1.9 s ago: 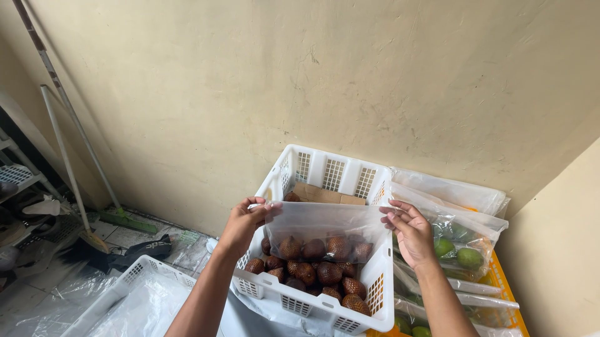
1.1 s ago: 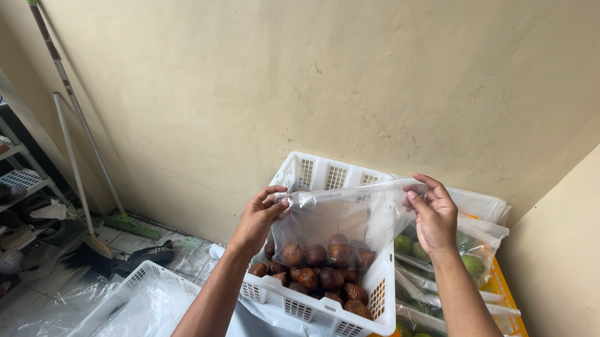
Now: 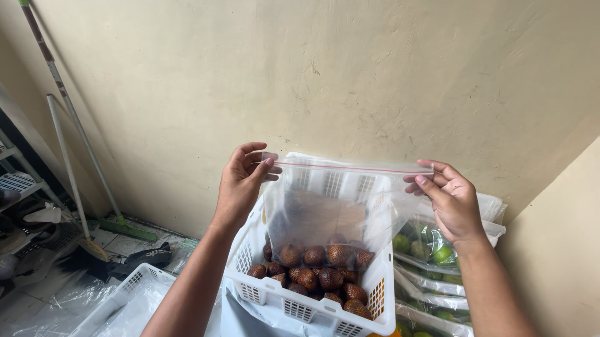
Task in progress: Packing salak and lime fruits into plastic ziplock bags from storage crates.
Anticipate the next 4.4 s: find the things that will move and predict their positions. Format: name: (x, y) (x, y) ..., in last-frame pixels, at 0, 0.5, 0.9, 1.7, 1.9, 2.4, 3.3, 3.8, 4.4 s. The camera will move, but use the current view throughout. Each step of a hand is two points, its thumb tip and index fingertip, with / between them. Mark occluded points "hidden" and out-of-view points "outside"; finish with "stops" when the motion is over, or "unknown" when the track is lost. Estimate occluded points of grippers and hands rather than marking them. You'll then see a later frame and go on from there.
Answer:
clear ziplock bag of salak fruit: (330, 216) (327, 219) (328, 220) (329, 221) (329, 225) (327, 224) (328, 230) stops
left hand: (271, 161)/(265, 145) (274, 172)/(277, 174) (272, 171)/(278, 169) (271, 180)/(273, 166) (272, 179)/(273, 174) (271, 190)/(273, 178) (265, 191)/(271, 187) (270, 200)/(274, 185) (265, 199)/(277, 197)
right hand: (418, 179)/(422, 160) (422, 181)/(422, 167) (423, 179)/(438, 174) (414, 190)/(416, 179) (419, 189)/(417, 188) (416, 208)/(413, 187) (419, 201)/(416, 192) (405, 210)/(405, 199) (412, 209)/(407, 199)

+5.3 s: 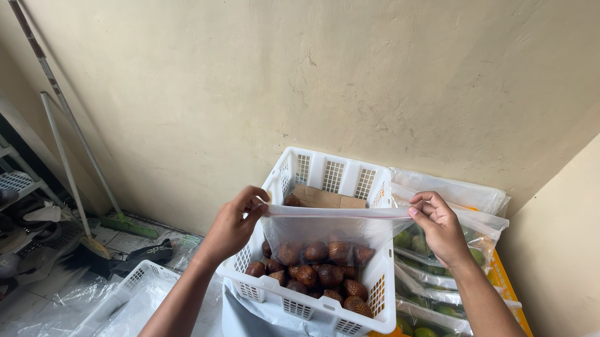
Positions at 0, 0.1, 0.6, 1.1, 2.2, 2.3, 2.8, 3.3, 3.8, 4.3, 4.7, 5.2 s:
clear ziplock bag of salak fruit: (325, 237) (326, 238) (326, 238) (326, 240) (325, 246) (326, 247) (324, 250) (316, 253) (326, 252) (328, 252) (328, 254) (321, 252)
left hand: (264, 207)/(269, 199) (260, 207)/(269, 203) (269, 218)/(273, 207) (264, 219)/(273, 216) (269, 234)/(273, 225) (270, 243)/(272, 226) (272, 234)/(271, 236) (273, 243)/(282, 238) (315, 241)/(307, 250) (319, 247)/(312, 245) (319, 244)/(310, 252) (313, 249)/(312, 241)
right hand: (413, 210)/(411, 200) (413, 211)/(404, 205) (400, 222)/(396, 216) (401, 226)/(396, 216) (396, 236)/(391, 230) (392, 249)/(390, 229) (390, 240)/(387, 238) (351, 246)/(345, 246) (336, 263)/(339, 242) (347, 248)/(342, 248) (350, 249)/(341, 247) (340, 249)/(338, 245)

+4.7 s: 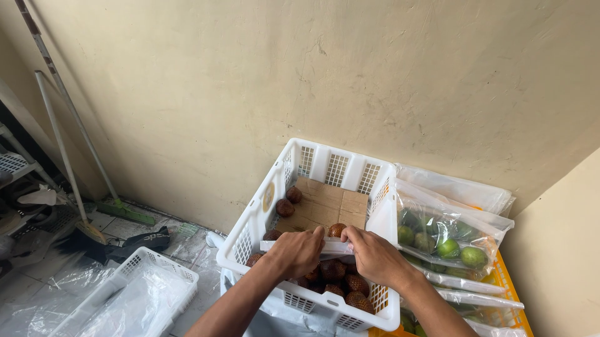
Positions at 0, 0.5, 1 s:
clear ziplock bag of salak fruit: (333, 250) (325, 247) (323, 243)
left hand: (325, 240)/(315, 247) (317, 244)/(316, 235) (304, 231)/(298, 231)
right hand: (356, 245)/(346, 243) (344, 245)/(343, 241) (346, 231)/(335, 226)

